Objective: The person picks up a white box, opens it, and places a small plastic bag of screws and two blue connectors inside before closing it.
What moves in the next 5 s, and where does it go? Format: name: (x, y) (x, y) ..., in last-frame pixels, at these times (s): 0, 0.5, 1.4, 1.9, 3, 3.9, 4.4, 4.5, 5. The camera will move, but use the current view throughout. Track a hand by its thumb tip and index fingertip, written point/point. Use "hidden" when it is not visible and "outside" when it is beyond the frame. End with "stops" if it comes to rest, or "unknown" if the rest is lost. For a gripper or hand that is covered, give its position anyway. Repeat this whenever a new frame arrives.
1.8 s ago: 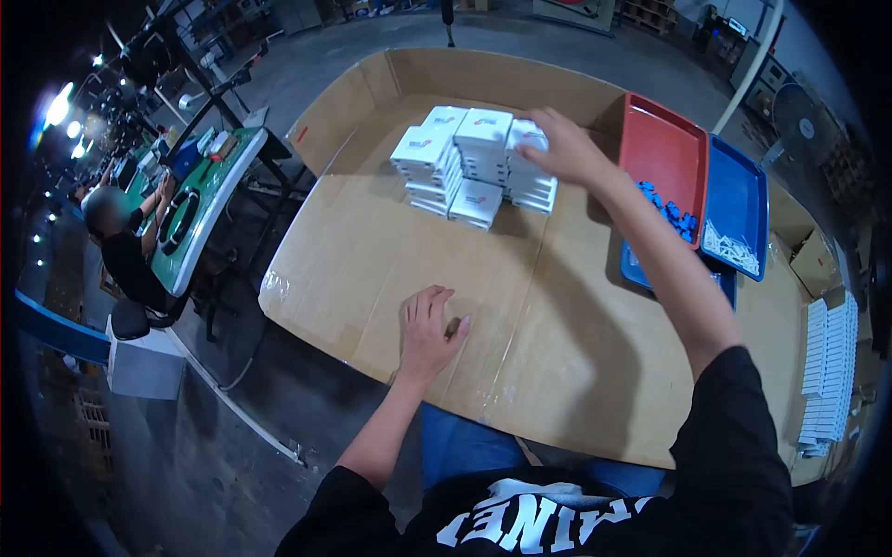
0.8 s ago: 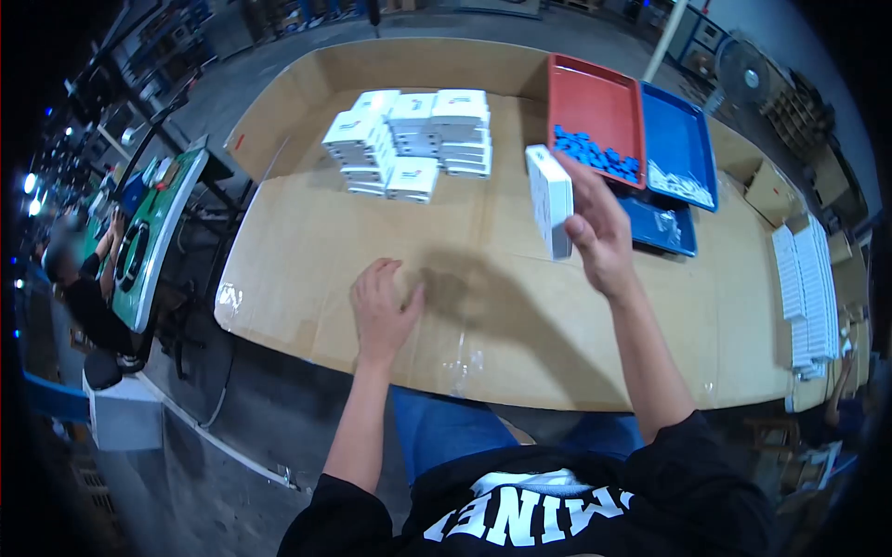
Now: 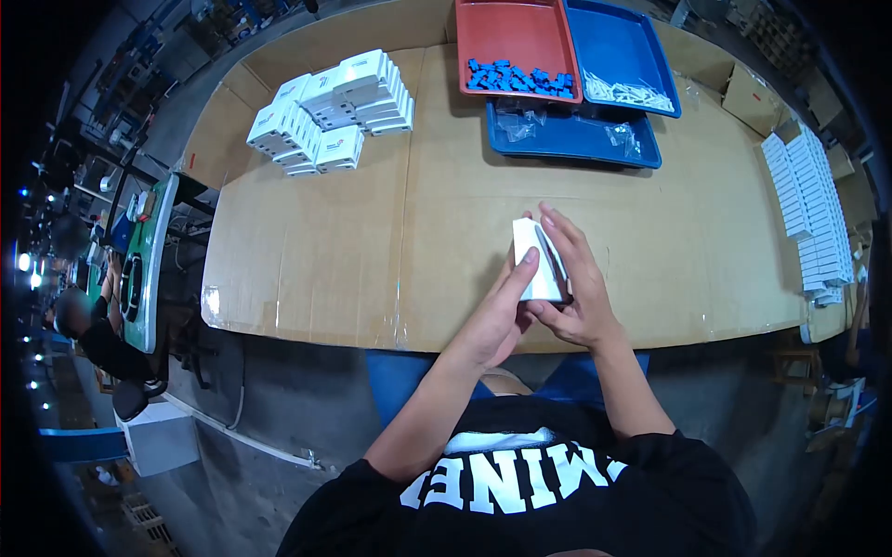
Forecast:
white plastic box body: (532, 259) (535, 279) (526, 288) (498, 278) (497, 285) (499, 306) (493, 325) (493, 327) (489, 304)
flat white box lid: (552, 258) (548, 274) (540, 298) hidden (510, 292) (487, 306) (505, 315) (507, 315) (503, 306)
left hand: (522, 247)/(546, 245) (517, 252)/(546, 255) (517, 272)/(539, 271) (499, 284)/(488, 246) (500, 299)/(493, 251) (495, 368)/(487, 266) (482, 357)/(487, 281) (483, 360)/(488, 283) (478, 347)/(477, 269)
right hand: (522, 304)/(541, 222) (525, 316)/(536, 242) (545, 333)/(535, 261) (510, 318)/(512, 276) (516, 324)/(515, 281) (490, 324)/(505, 277) (497, 339)/(504, 287) (500, 340)/(505, 288) (520, 324)/(510, 286)

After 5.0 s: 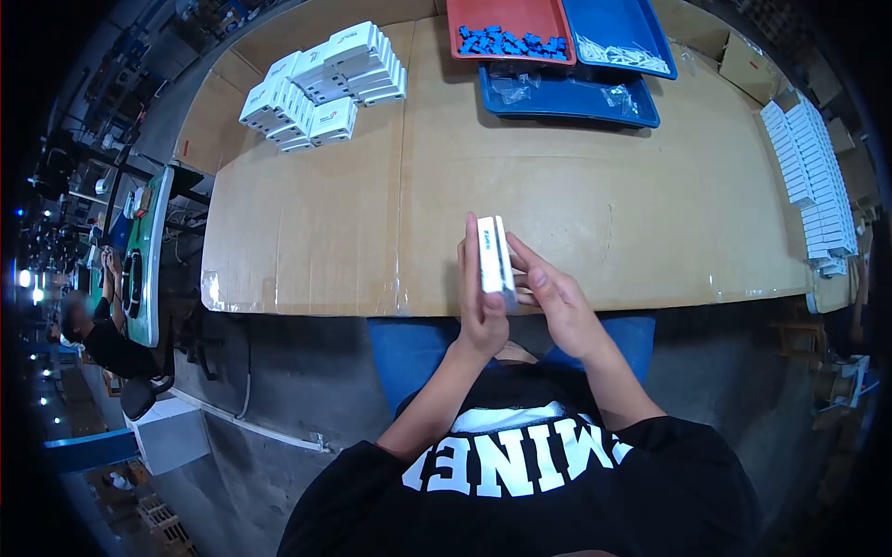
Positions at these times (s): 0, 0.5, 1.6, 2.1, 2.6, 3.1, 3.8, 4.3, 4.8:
white plastic box body: (491, 256) (520, 285) (477, 251) (485, 257) (479, 265) (501, 262) (488, 265) (491, 272) (498, 278)
flat white box lid: (505, 258) (504, 278) (502, 263) (504, 266) (497, 275) (515, 261) (504, 274) (507, 279) (486, 281)
left hand: (480, 298)/(476, 223) (488, 247)/(533, 248) (472, 248)/(505, 239) (486, 253)/(510, 255) (476, 264)/(500, 265) (521, 300)/(469, 211) (468, 297)/(473, 222) (476, 311)/(479, 233) (500, 316)/(468, 227)
right hand: (523, 276)/(511, 239) (507, 324)/(511, 252) (516, 301)/(510, 251) (515, 294)/(515, 257) (508, 301)/(510, 266) (540, 273)/(529, 248) (498, 313)/(506, 258) (510, 318)/(512, 271) (529, 278)/(511, 253)

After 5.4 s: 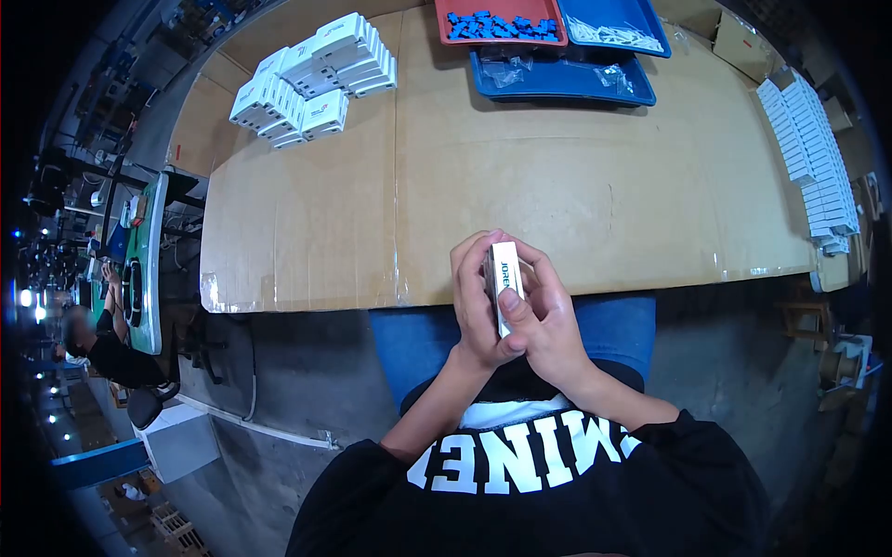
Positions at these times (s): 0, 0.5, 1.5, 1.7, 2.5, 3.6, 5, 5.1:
white plastic box body: (507, 278) (495, 298) (526, 278) (525, 253) (491, 245) (498, 256) (488, 255) (485, 254)
flat white box lid: (493, 283) (512, 281) (508, 277) (537, 245) (510, 256) (512, 256) (504, 263) (502, 263)
left hand: (516, 341)/(485, 233) (490, 348)/(481, 246) (490, 243)/(536, 240) (499, 255)/(534, 239) (491, 243)/(509, 241) (505, 263)/(479, 217) (468, 285)/(481, 215) (470, 286)/(477, 213)
right hand: (499, 290)/(506, 243) (508, 296)/(497, 252) (510, 319)/(522, 241) (536, 284)/(531, 226) (521, 287)/(520, 249) (534, 258)/(519, 239) (509, 303)/(511, 252) (509, 299)/(508, 249)

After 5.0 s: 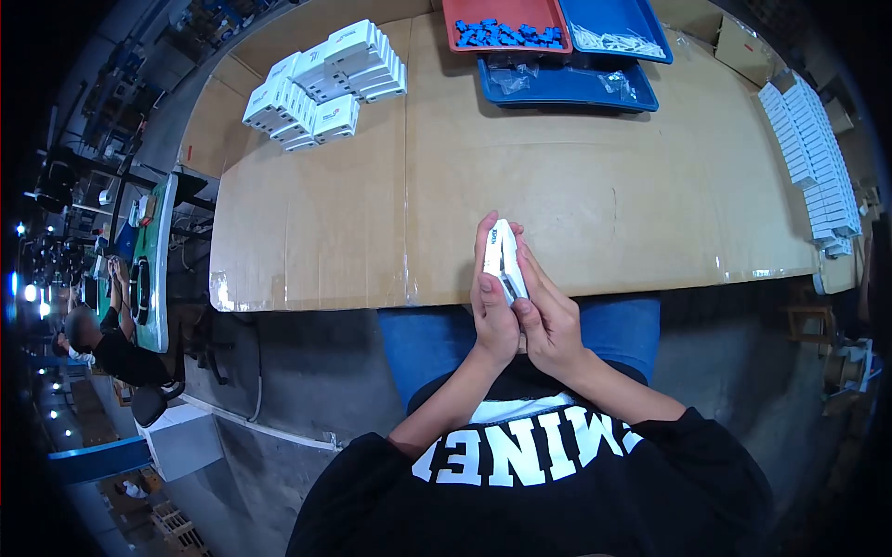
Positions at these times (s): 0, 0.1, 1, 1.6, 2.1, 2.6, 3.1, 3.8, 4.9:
white plastic box body: (496, 253) (494, 253) (498, 287) (506, 268) (526, 289) (525, 253) (495, 245) (502, 255) (530, 176)
flat white box lid: (511, 262) (509, 262) (512, 272) (489, 273) (511, 284) (540, 254) (515, 256) (516, 255) hidden
left hand: (477, 281)/(490, 216) (480, 282)/(485, 214) (497, 315)/(487, 242) (462, 252)/(501, 226) (492, 243)/(543, 248) (517, 265)/(535, 240) (495, 243)/(512, 240) (497, 245)/(516, 250) (522, 178)/(506, 151)
right hand: (516, 300)/(518, 251) (516, 297)/(515, 248) (507, 294)/(506, 246) (515, 306)/(521, 235) (513, 322)/(522, 253) (550, 266)/(536, 223) (527, 288)/(524, 247) (529, 282)/(526, 250) (534, 227)/(540, 181)

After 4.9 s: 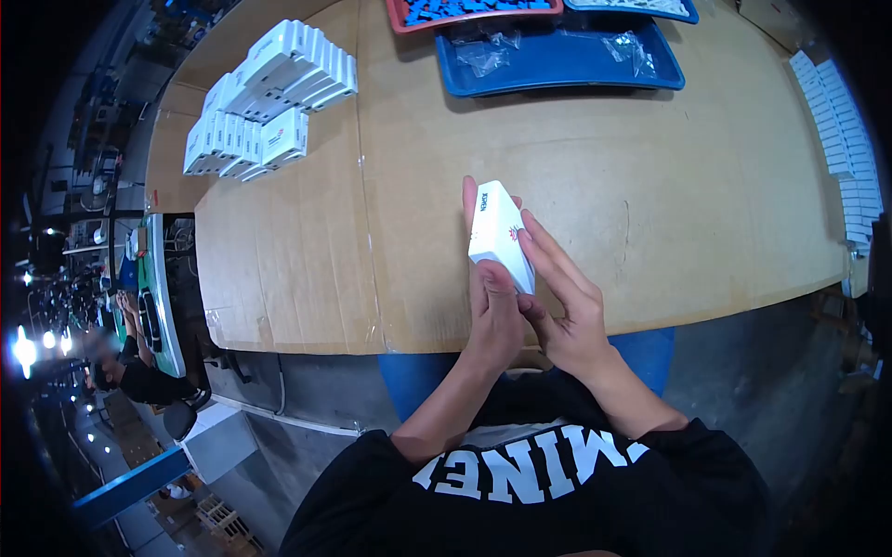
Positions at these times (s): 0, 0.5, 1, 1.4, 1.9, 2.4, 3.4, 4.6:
white plastic box body: (500, 234) (511, 259) (486, 326) (482, 364) (472, 382) (484, 287) (508, 225) (507, 225)
flat white box lid: hidden hidden (473, 312) (470, 349) (494, 351) (574, 264) (581, 194) (581, 194)
left hand: (478, 267)/(469, 189) (484, 316)/(481, 208) (481, 411)/(435, 269) (502, 467)/(446, 308) (441, 460)/(452, 327) (460, 295)/(452, 243) (508, 263)/(478, 198) (502, 245)/(492, 205)
right hand: (508, 301)/(516, 237) (528, 322)/(534, 263) (510, 342)/(503, 293) (469, 398)/(477, 323) (487, 398)/(482, 332) (595, 274)/(584, 267) (627, 145)/(623, 137) (577, 222)/(567, 213)

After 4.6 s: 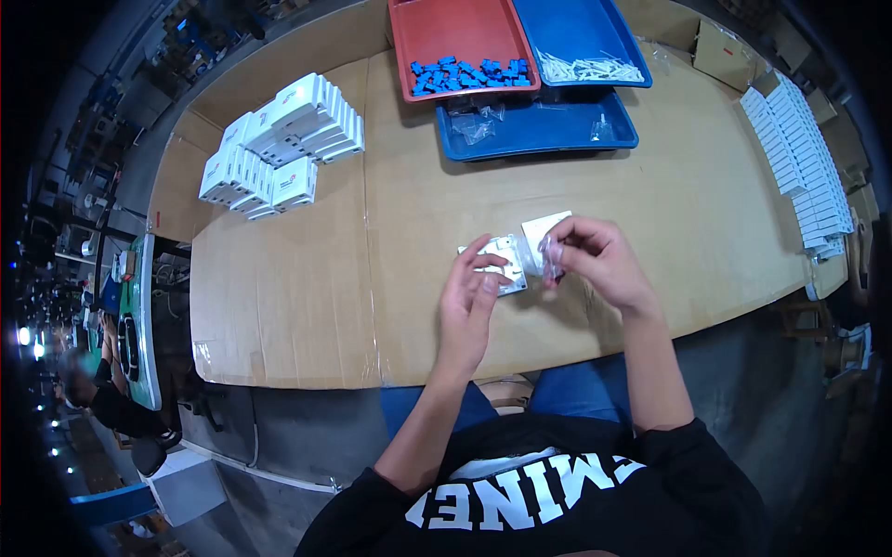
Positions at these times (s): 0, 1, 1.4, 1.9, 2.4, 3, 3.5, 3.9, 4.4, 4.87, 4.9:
small clear bag of screws: (549, 260) (522, 333) (513, 340) (527, 340) (546, 346) (534, 327) (525, 317) (524, 315) (521, 314) (527, 318) (526, 320)
thin white plastic stick: hidden hidden hidden hidden hidden hidden hidden hidden (588, 138) (555, 297) (550, 297)
left hand: (495, 274)/(485, 245) (515, 355)/(480, 306) (529, 362)/(515, 318) (544, 349)/(535, 321) (540, 331)/(557, 334) (517, 306)/(548, 313) (507, 295)/(544, 299) (502, 288)/(545, 297) (500, 286)/(542, 292) (510, 293)/(544, 302) (510, 294)/(543, 302)
right hand: (552, 252)/(545, 247) (529, 327)/(524, 326) (526, 331)/(519, 323) (550, 334)/(538, 327) (560, 350)/(552, 344) (553, 336)/(543, 334) (595, 72)/(590, 66) (581, 68)/(583, 63) (587, 146)/(581, 140) (559, 298)/(558, 288) (557, 300)/(556, 291)

